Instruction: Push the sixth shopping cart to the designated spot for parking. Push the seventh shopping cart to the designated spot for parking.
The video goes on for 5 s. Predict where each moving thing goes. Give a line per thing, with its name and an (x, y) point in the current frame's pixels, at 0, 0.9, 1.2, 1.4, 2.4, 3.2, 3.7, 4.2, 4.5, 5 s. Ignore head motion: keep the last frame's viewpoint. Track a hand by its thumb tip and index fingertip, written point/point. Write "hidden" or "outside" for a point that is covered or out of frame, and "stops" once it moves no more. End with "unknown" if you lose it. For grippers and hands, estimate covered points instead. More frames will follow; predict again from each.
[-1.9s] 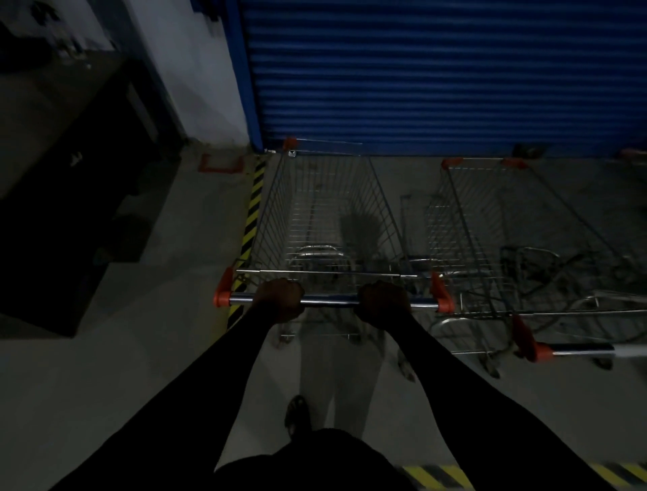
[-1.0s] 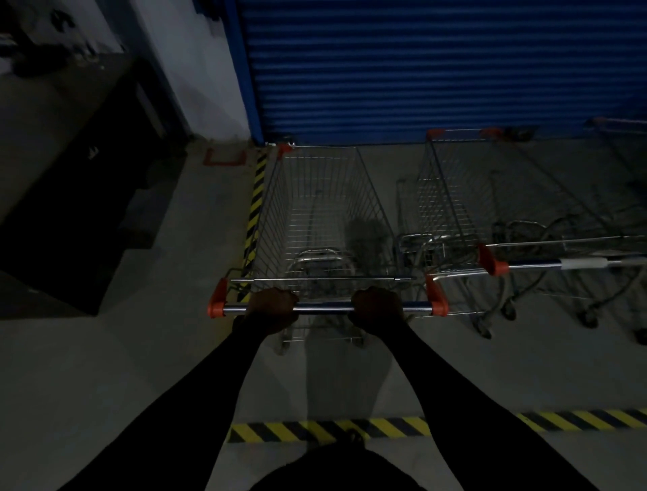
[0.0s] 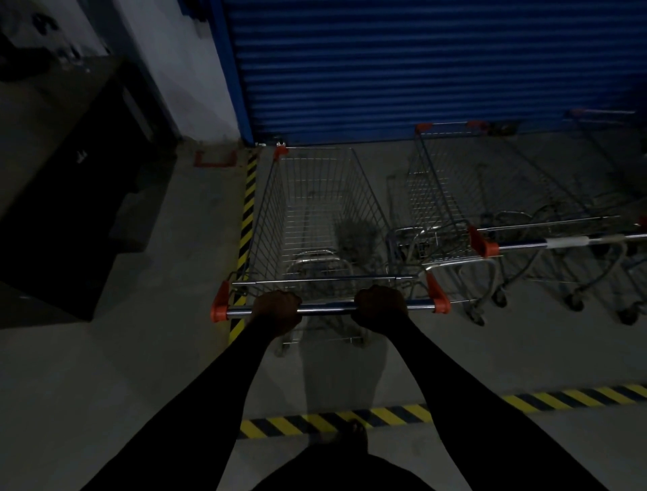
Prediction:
wire shopping cart with white handle label: (495, 195) (495, 195) (495, 195) (495, 195) (495, 195) (501, 190) (486, 177) (453, 151) (455, 144) (481, 161)
left hand: (296, 317)/(291, 308) (303, 317)/(297, 305) (334, 319)/(328, 294) (388, 315)/(378, 279) (582, 274)/(560, 236) (545, 254)/(529, 246) (524, 229)/(508, 226) (483, 184)/(469, 186) (480, 183)/(466, 179) (513, 197)/(499, 201)
right hand: (352, 312)/(362, 303) (353, 315)/(361, 302) (358, 317)/(362, 295) (396, 302)/(402, 280) (587, 268)/(589, 235) (589, 243)/(589, 238) (565, 225)/(572, 224) (518, 178)/(524, 177) (517, 181)/(525, 175) (552, 197)/(558, 201)

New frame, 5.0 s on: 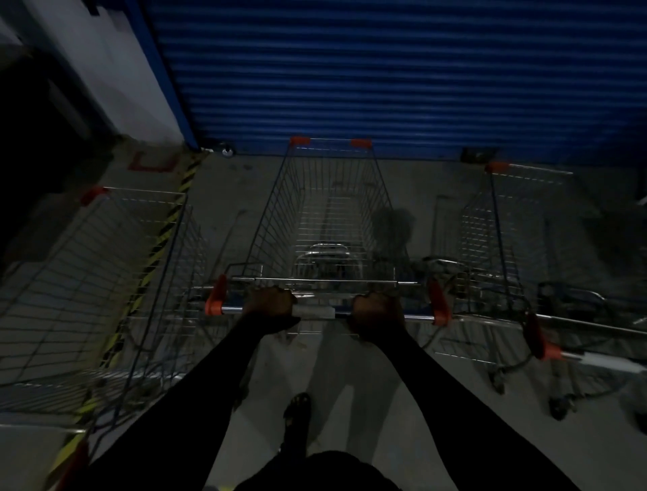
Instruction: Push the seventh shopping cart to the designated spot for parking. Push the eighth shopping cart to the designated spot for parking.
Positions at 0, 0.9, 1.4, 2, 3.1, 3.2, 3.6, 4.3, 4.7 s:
wire shopping cart with white handle label: (329, 231) (319, 290) (308, 315) (317, 313) (323, 305) (322, 306) (323, 306) (290, 313) (290, 313)
left hand: (299, 309)/(288, 309) (271, 454)/(260, 435) outside outside outside outside outside outside outside
right hand: (357, 314)/(365, 319) (355, 444)/(359, 455) outside outside outside outside outside outside outside

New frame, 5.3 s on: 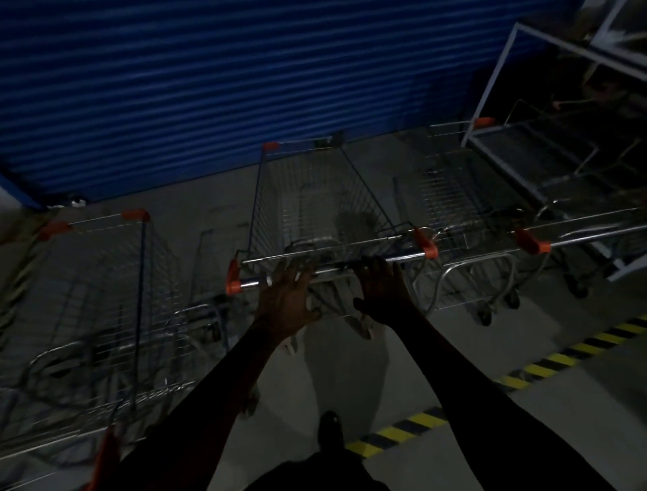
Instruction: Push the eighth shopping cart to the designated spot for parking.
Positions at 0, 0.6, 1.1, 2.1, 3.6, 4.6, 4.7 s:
wire shopping cart with white handle label: (315, 218) (315, 215) (300, 191) (290, 192) (298, 276) (298, 283) (299, 282)
left hand: (319, 315)/(311, 262) (309, 281)/(297, 279) (295, 235)/(284, 236) (280, 235)/(271, 234) (293, 406)/(281, 397) (298, 423)/(283, 411) (299, 424)/(283, 412)
right hand: (355, 303)/(355, 263) (360, 280)/(369, 272) (337, 228)/(346, 223) (325, 229)/(332, 222) (349, 387)/(358, 372) unknown

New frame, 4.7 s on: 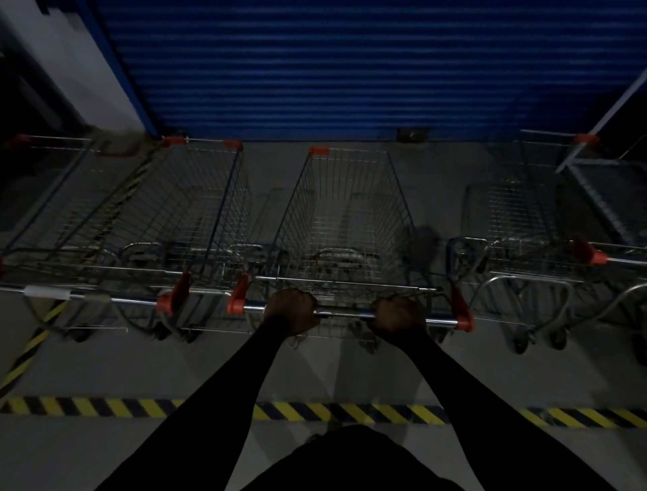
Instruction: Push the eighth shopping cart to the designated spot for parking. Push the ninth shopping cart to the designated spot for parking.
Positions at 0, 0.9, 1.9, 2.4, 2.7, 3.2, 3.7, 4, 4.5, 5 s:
wire shopping cart with white handle label: (346, 238) (345, 234) (314, 237) stops
wire shopping cart with orange trim: (569, 213) (569, 213) (569, 213) (569, 213) (569, 213) (570, 216) (560, 213) (557, 200) (532, 178) (509, 172)
left hand: (318, 317)/(308, 308) (324, 315)/(313, 305) (494, 321)/(488, 277) outside outside outside outside/(629, 263) (638, 243)/(620, 238) (589, 200)/(575, 197) (564, 194)/(550, 192)
right hand: (372, 315)/(381, 310) (369, 315)/(383, 307) (499, 317)/(504, 300) outside outside outside outside outside (642, 207)/outside (612, 200)/(618, 200)

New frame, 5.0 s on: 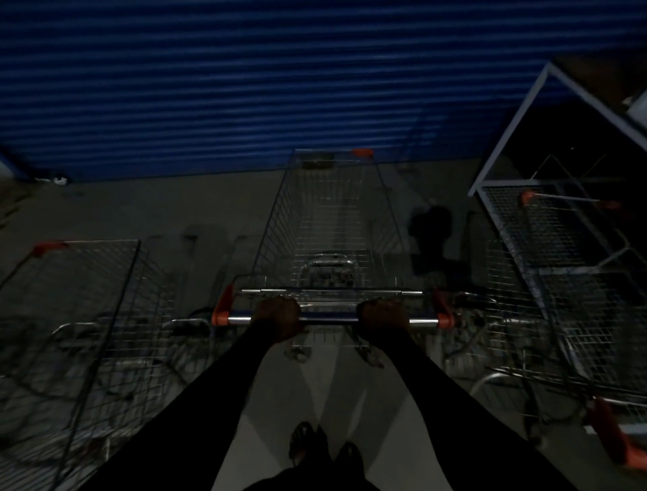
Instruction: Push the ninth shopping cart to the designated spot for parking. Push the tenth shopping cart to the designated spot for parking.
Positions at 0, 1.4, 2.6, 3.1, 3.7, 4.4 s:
wire shopping cart with orange trim: (332, 243) (264, 319) (275, 372) (277, 374) (275, 375) (261, 379)
left hand: (299, 328)/(287, 321) (197, 485)/(191, 461) outside outside outside outside
right hand: (366, 331)/(374, 331) (286, 467)/(294, 467) outside outside outside outside/(453, 489)

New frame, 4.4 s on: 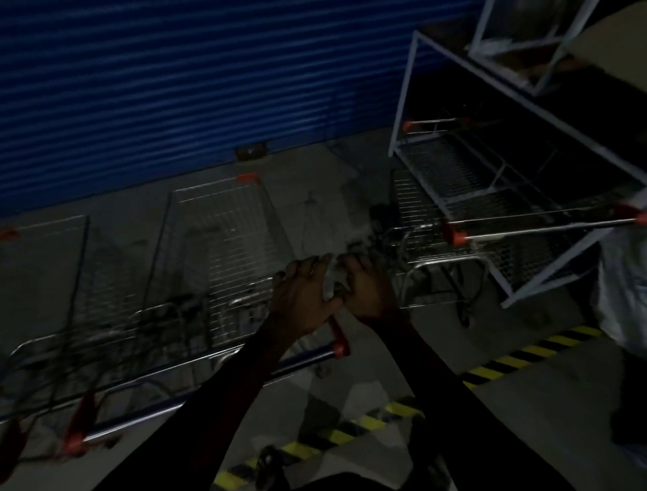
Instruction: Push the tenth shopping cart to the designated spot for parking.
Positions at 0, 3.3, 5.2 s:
wire shopping cart with orange corners: (480, 197) (403, 218) hidden
left hand: (341, 293)/(328, 258) (446, 298)/(435, 288) unknown
right hand: (338, 287)/(339, 265) (515, 263)/(523, 266) unknown

